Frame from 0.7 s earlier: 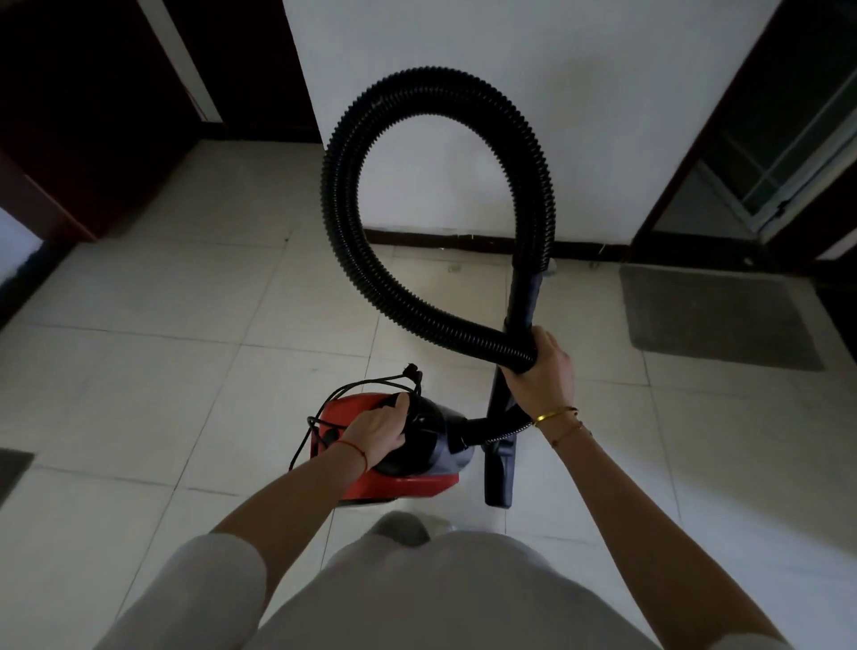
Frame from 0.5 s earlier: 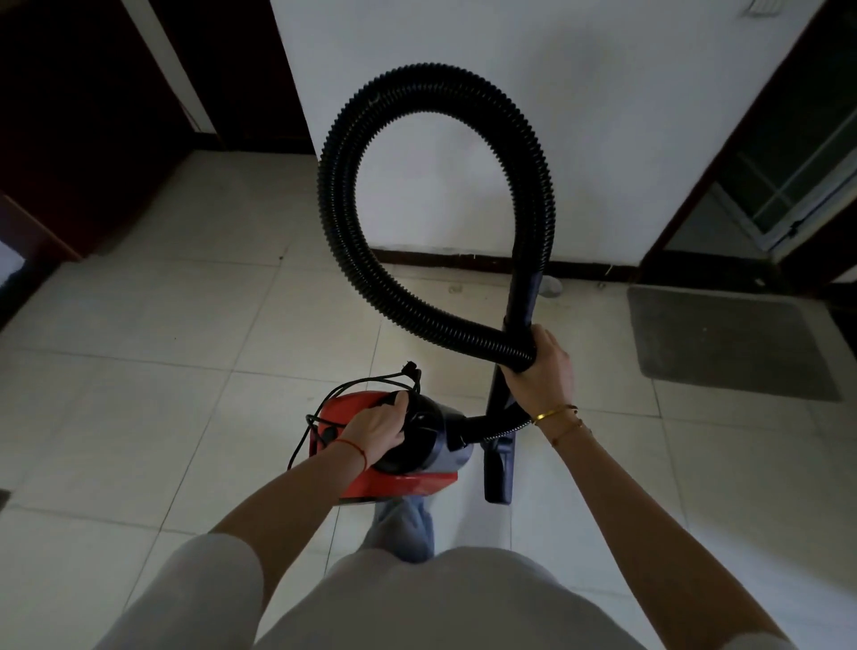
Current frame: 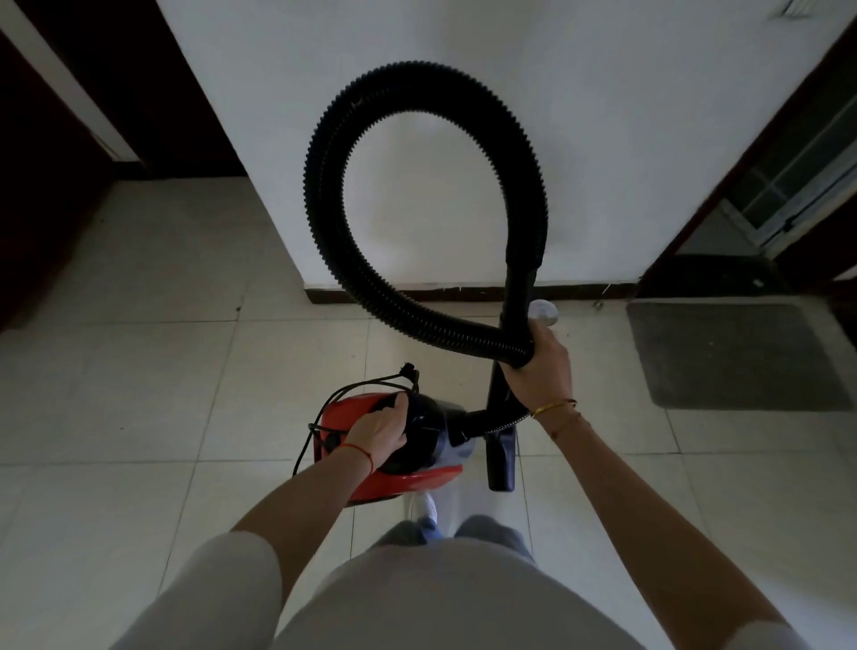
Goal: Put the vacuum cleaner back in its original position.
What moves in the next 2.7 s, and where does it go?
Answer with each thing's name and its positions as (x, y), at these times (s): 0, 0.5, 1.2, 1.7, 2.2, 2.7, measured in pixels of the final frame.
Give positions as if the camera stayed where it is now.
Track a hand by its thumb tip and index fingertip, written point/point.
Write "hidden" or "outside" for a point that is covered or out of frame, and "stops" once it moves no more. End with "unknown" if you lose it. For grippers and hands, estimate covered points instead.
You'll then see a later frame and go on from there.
red and black vacuum cleaner with hose: (415, 444) (427, 307) (432, 290) (428, 303) (427, 306) (418, 300)
left hand: (402, 426)/(399, 393) (411, 311)/(412, 288) (423, 299)/(425, 286) (420, 310)/(424, 298) (424, 310)/(427, 299) (419, 308)/(413, 291)
right hand: (504, 356)/(515, 339) (492, 250)/(497, 236) (472, 264)/(475, 254) (460, 281)/(464, 275) (453, 288)/(458, 277) (441, 296)/(464, 266)

